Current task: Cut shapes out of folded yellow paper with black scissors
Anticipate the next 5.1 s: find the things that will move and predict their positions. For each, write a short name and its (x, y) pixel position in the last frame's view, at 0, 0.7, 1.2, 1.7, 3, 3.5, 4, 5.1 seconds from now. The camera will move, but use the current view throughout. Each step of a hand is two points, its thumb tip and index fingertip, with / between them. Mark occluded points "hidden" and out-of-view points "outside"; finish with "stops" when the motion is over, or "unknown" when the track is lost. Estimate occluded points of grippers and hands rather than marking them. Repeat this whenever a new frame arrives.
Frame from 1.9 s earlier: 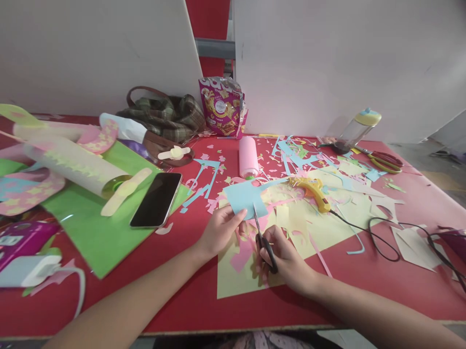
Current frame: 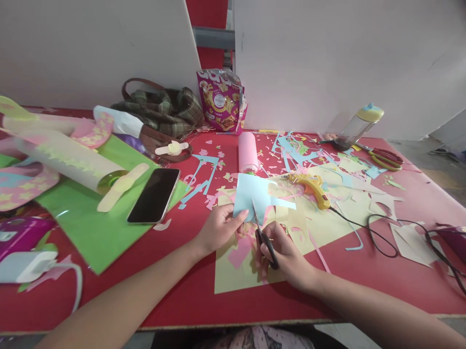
light blue paper sheet: (253, 196) (260, 197) (265, 201) (265, 204) (262, 210) (262, 213) (264, 217) (267, 221)

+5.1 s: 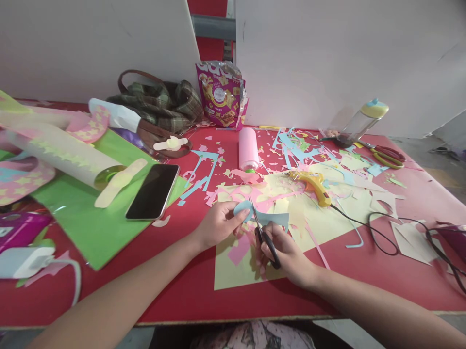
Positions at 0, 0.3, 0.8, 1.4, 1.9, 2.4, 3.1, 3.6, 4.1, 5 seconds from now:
black scissors: (263, 237) (263, 236) (261, 237) (263, 236) (263, 235) (264, 236) (286, 199) (276, 211) (269, 222) (271, 220)
light blue paper sheet: (268, 218) (270, 216) (254, 208) stops
small blue paper circle: hidden hidden (242, 208) (243, 208) (244, 203) (242, 201) (233, 187) (238, 193) (236, 189) (224, 165)
left hand: (249, 212)/(242, 227) (246, 209)/(239, 225) (247, 209)/(243, 223) (246, 208)/(238, 224) (239, 200)/(235, 215) (237, 198)/(236, 205) (231, 190)/(229, 195) (236, 195)/(237, 196) (232, 191)/(231, 195) (220, 169)/(219, 170)
right hand: (262, 241)/(272, 244) (262, 239)/(274, 244) (260, 241)/(273, 244) (261, 239)/(273, 244) (262, 239)/(275, 245) (262, 239)/(276, 243) (290, 208)/(294, 207) (283, 222)/(288, 217) (281, 227)/(276, 222) (249, 178)/(247, 172)

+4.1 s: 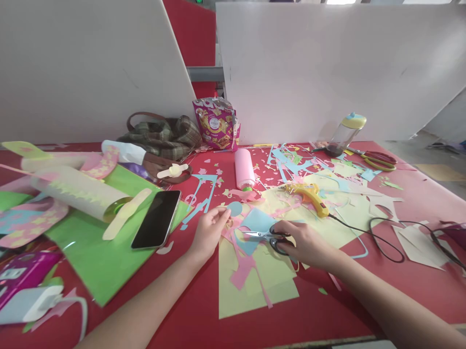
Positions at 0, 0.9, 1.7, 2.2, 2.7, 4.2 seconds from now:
small blue paper circle: (235, 208) (222, 186) (225, 188) (228, 192) (228, 192) (242, 157)
yellow hot glue gun: (312, 197) (312, 197) (312, 197) (312, 197) (310, 191) (280, 200)
left hand: (231, 211)/(231, 215) (219, 190)/(218, 192) (220, 190)/(221, 189) (223, 194)/(225, 193) (221, 193)/(225, 191) (237, 156)/(240, 159)
right hand: (282, 243)/(276, 238) (247, 196)/(244, 190) (244, 189)/(239, 189) (274, 192)/(275, 189) (310, 200)/(317, 200) (280, 199)/(278, 198)

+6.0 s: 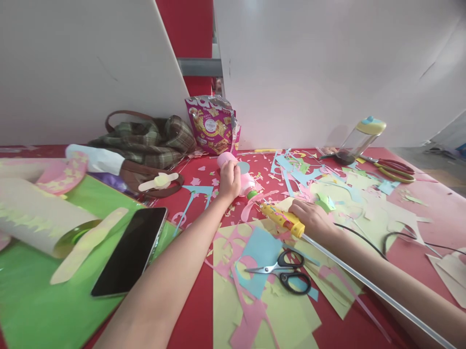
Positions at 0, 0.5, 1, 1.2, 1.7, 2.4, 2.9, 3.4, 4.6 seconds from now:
small blue paper circle: (243, 168) (244, 167) (244, 167) (244, 168) (249, 166) (277, 175) (296, 185) (295, 200) (287, 207)
pink paper-wrapped bottle with propeller: (239, 175) (239, 175) (239, 175) (239, 174) (239, 174) (239, 172) (238, 169) (256, 177) (266, 195)
yellow hot glue gun: (285, 221) (286, 221) (285, 220) (286, 218) (298, 200) (312, 207) stops
left hand: (237, 166)/(239, 172) (238, 165)/(239, 171) (238, 165)/(239, 171) (238, 165)/(240, 171) (242, 165)/(245, 165) (273, 183)/(278, 181) (249, 188)/(259, 191) (274, 190)/(276, 183) (271, 196)/(284, 198)
right hand: (290, 215)/(292, 220) (291, 215)/(293, 220) (291, 213)/(293, 219) (294, 213)/(294, 217) (304, 207)/(299, 196) (290, 177)/(283, 183) (311, 180)/(301, 186) (321, 190)/(303, 202) (307, 197)/(290, 205)

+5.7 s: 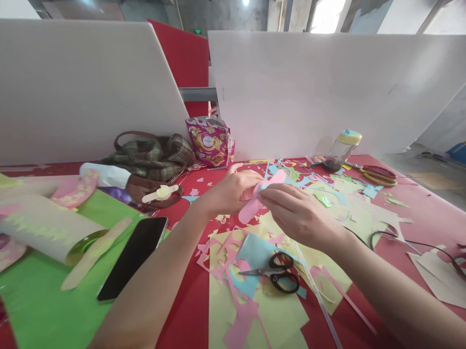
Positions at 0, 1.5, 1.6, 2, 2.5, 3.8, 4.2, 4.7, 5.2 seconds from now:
pink paper-wrapped bottle with propeller: (251, 192) (250, 163) (257, 170) (256, 178) (257, 185) (231, 188) (231, 191) (238, 192) (237, 194)
yellow hot glue gun: (287, 208) (287, 208) (287, 208) (287, 208) (287, 208) (287, 208) (296, 211) (290, 207) (301, 200)
left hand: (264, 201)/(272, 192) (265, 204)/(277, 206) (263, 210)/(272, 213) (257, 219)/(264, 221) (250, 223)/(254, 232) (233, 212)/(254, 205) (229, 220)/(248, 212) (235, 215)/(246, 212) (289, 336)/(303, 293)
right hand: (278, 206)/(261, 209) (276, 185)/(274, 171) (270, 194)/(270, 172) (255, 201)/(260, 184) (245, 213)/(250, 203) (277, 233)/(271, 231) (289, 226)/(278, 224) (301, 213)/(294, 207) (319, 206)/(308, 201)

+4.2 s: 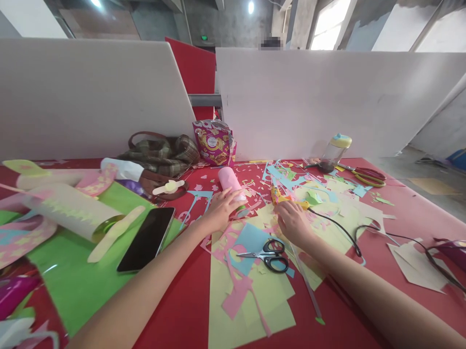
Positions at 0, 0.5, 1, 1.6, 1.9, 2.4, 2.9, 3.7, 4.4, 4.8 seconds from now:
yellow hot glue gun: (286, 201) (283, 201) (294, 196) stops
large yellow paper sheet: (323, 219) (323, 219) (323, 219) (323, 219) (323, 219) (323, 219) (325, 225) (318, 218) (330, 148) (317, 139)
left hand: (229, 211)/(246, 205) (234, 205)/(244, 204) (275, 300)/(289, 268) (274, 308)/(286, 277) (274, 304)/(285, 278) stops
right hand: (282, 217)/(273, 216) (294, 207)/(288, 203) (311, 201)/(301, 197) (280, 234)/(269, 218) (283, 232)/(270, 214) (286, 232)/(269, 215) (293, 218)/(286, 203) (309, 198)/(301, 192) (331, 93)/(334, 93) (348, 77)/(351, 89)

